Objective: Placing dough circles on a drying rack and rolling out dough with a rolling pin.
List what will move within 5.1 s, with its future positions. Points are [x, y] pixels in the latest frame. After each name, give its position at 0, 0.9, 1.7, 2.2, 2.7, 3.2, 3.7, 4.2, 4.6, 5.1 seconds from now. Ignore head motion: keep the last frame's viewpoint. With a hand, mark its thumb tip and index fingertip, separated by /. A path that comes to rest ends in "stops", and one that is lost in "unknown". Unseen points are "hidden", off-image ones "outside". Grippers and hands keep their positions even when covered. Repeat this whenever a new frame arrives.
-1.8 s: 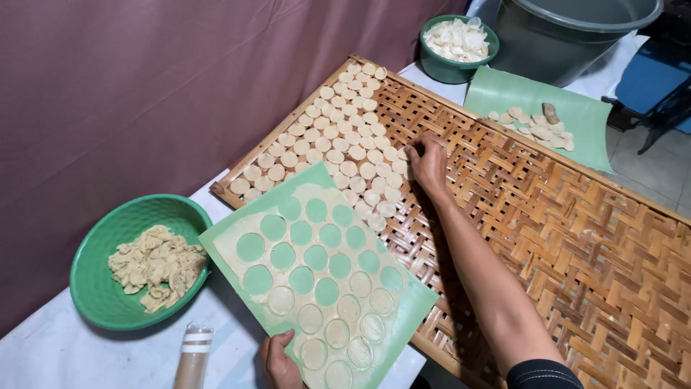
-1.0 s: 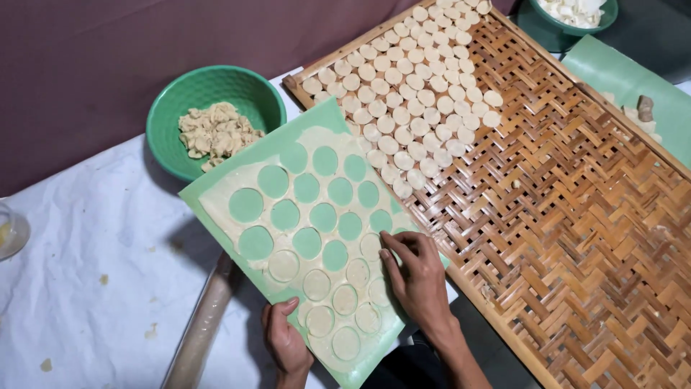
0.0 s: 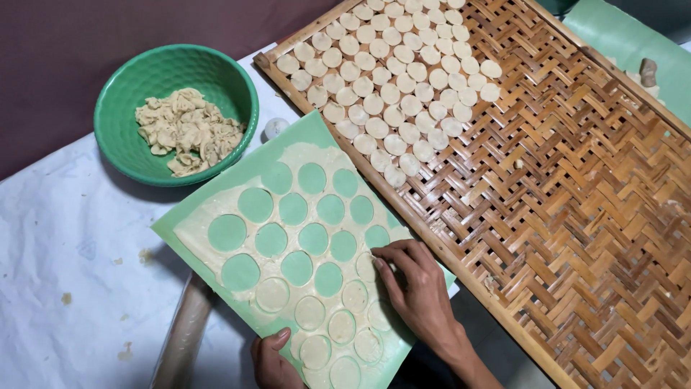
green mat with cut dough sheet: [304, 257] [307, 266] [288, 249] [295, 251] [306, 253] [313, 255] [325, 255] [326, 254] [327, 257] [327, 262]
dough circle: [368, 266] [407, 202] [411, 196] stops
dough circle: [409, 246] [409, 246] [383, 271] [385, 270] [412, 202] [431, 185] stops
dough circle: [310, 312] [310, 312] [310, 312] [310, 312] [310, 312] [310, 312] [310, 312] [310, 312] [314, 317] [340, 306]
left hand: [279, 343]/[278, 322] [281, 343]/[284, 322] [272, 341]/[269, 316] [276, 337]/[272, 317] [282, 331]/[283, 321] [284, 334]/[290, 326] [291, 339]/[305, 335] [292, 338]/[301, 333] [299, 342]/[306, 332] [307, 340]/[307, 315]
right hand: [378, 263]/[375, 252] [416, 199]/[418, 193] [391, 277]/[389, 263] [389, 274]/[395, 261] [419, 201]/[422, 195] [412, 215]/[415, 192] [321, 312]/[321, 292] [350, 295]/[351, 281] [323, 328]/[327, 312] [350, 308]/[350, 300]

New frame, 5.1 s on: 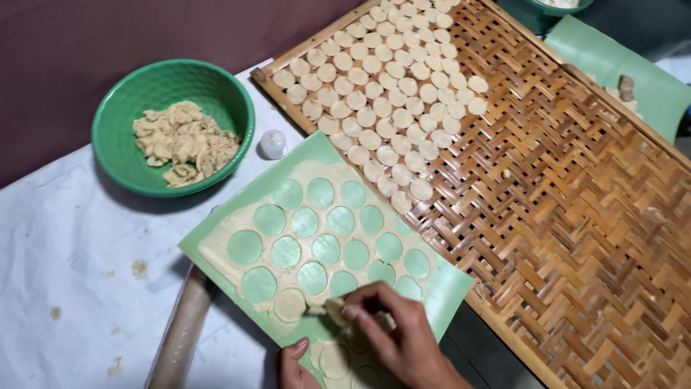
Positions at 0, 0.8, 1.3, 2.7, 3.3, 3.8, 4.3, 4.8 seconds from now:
green mat with cut dough sheet: [322, 268] [327, 266] [333, 271] [347, 264] [335, 265] [328, 270] [331, 270] [311, 259]
dough circle: [338, 311] [437, 176] stops
dough circle: [288, 305] [288, 305] [288, 305] [283, 318] [443, 175] [452, 165] stops
left hand: [302, 347]/[302, 322] [303, 342]/[303, 319] [305, 349]/[310, 325] [311, 349]/[319, 353] [312, 340]/[312, 314] [307, 343]/[304, 318] [309, 347]/[311, 327] [296, 342]/[303, 307]
right hand: [348, 313]/[347, 305] [445, 173]/[445, 171] [438, 181]/[449, 165] [300, 326]/[301, 318] [451, 172]/[452, 174] [489, 161]/[493, 158] [388, 248]/[386, 244] [397, 275]/[388, 258]

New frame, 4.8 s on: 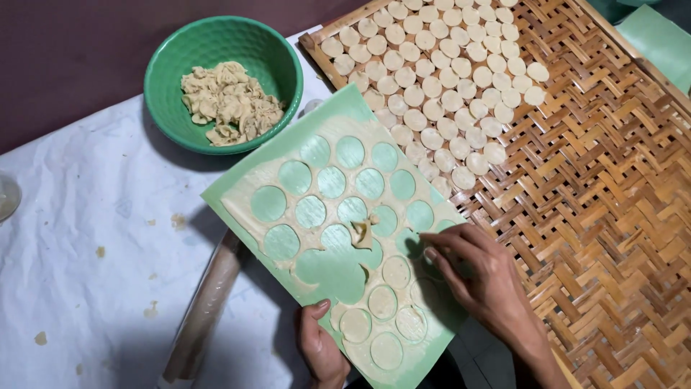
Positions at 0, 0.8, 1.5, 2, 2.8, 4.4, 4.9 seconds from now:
green mat with cut dough sheet: [343, 232] [343, 229] [356, 236] [359, 241] [335, 223] hidden hidden
dough circle: [396, 271] [393, 265] [474, 190] [516, 136] [524, 132] [524, 132] hidden
dough circle: [426, 293] [426, 293] [426, 293] [426, 293] [420, 279] [458, 249] [523, 131]
left hand: [322, 308]/[330, 277] [320, 305]/[325, 281] [330, 307]/[330, 277] [330, 306]/[331, 285] [315, 302]/[318, 270] unknown
right hand: [432, 256]/[424, 238] [399, 270]/[404, 259] [486, 192]/[485, 182] [521, 131]/[518, 134] [442, 291]/[426, 274] [472, 238]/[467, 235] [522, 128]/[528, 125]

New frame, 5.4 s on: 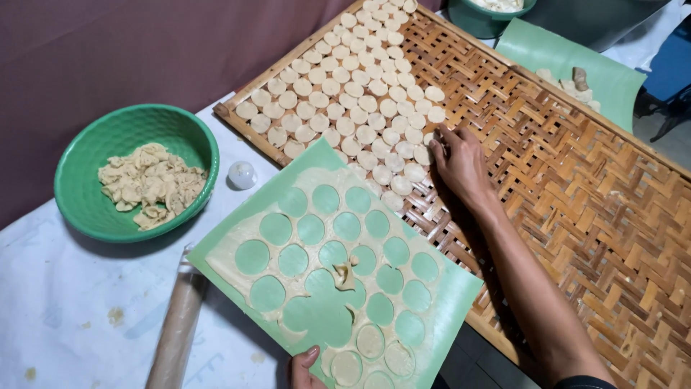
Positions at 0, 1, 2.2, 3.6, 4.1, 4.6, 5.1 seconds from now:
green mat with cut dough sheet: [331, 276] [294, 261] [321, 265] hidden hidden [346, 312] [332, 297]
dough circle: [398, 359] [388, 329] [442, 126] hidden hidden hidden hidden
dough circle: [370, 340] [370, 340] [370, 340] [397, 265] [398, 225] [395, 225] hidden
left hand: [312, 356]/[311, 338] [297, 350]/[298, 315] [312, 343]/[308, 310] unknown
right hand: [430, 144]/[436, 135] [397, 335]/[399, 327] [441, 121]/[442, 121] [406, 264]/[404, 257] [401, 227]/[401, 221] [406, 240]/[400, 224] outside/[370, 380]

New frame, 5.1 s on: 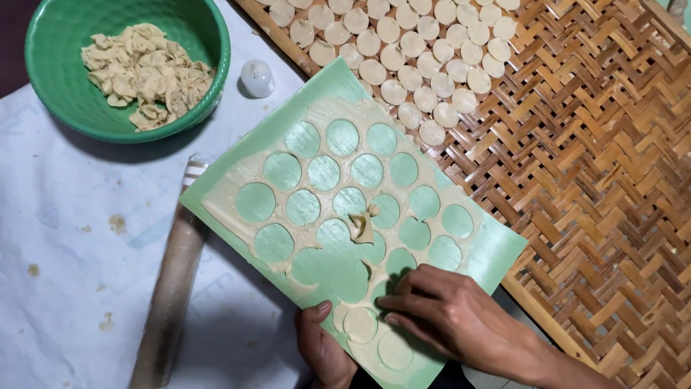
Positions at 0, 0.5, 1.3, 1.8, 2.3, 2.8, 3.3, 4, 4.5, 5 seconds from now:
green mat with cut dough sheet: [349, 225] [340, 232] [334, 234] [339, 244] [344, 239] [332, 232] [316, 222] [315, 226] [320, 233] [322, 232]
dough circle: [360, 324] [360, 324] [352, 333] [361, 330] [433, 159] [444, 150] [444, 150] [444, 150] hidden hidden
dough circle: [394, 350] [394, 350] [394, 350] [394, 350] [394, 350] [394, 350] [384, 343] [381, 344] [454, 151] [469, 123]
left hand: [323, 312]/[328, 272] [319, 320]/[324, 288] [319, 318]/[324, 292] [322, 327]/[323, 294] [325, 317]/[323, 285] [318, 315]/[320, 279] [304, 312]/[308, 273] [308, 310]/[309, 276] [313, 311]/[309, 281] [314, 309]/[310, 282]
right hand: [389, 319]/[382, 305] [387, 338]/[367, 312] [365, 342]/[367, 335] [375, 343]/[368, 338] [442, 159]/[441, 152] [435, 207]/[434, 195] [399, 338]/[379, 312] [395, 346]/[394, 340] [454, 154]/[451, 144] [461, 132]/[463, 112]

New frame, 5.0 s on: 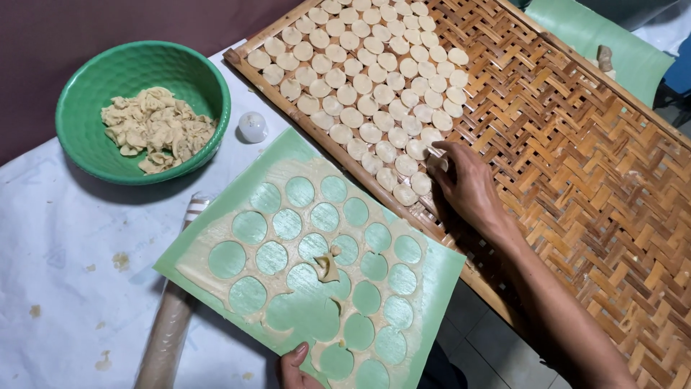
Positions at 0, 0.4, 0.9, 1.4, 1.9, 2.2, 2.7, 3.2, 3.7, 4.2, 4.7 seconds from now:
green mat with cut dough sheet: [309, 268] [310, 270] [314, 266] [312, 264] [273, 301] [218, 353] outside [132, 351] stops
plastic-wrapped rolling pin: [173, 311] [173, 311] [173, 311] [173, 311] [173, 311] [173, 311] [289, 310] [333, 283] [341, 281] outside outside
small white round cutter: [253, 128] [253, 128] [253, 128] [253, 128] [253, 128] [253, 128] [253, 128] [253, 128] [284, 157] [286, 261] [289, 245]
dough circle: [436, 160] [427, 170] [424, 171] [424, 171] hidden hidden hidden hidden hidden hidden hidden
left hand: [302, 350]/[298, 320] [302, 353]/[298, 321] [304, 351]/[303, 314] [300, 348]/[305, 312] outside/[272, 360] unknown
right hand: [432, 167]/[433, 148] [430, 168]/[427, 162] [392, 220]/[386, 200] [354, 273]/[330, 248] [317, 301]/[293, 265] [247, 261]/[219, 258] [281, 249]/[253, 253] [311, 185]/[290, 176] [275, 163]/[279, 148] [262, 257]/[267, 260] [270, 254]/[280, 255]

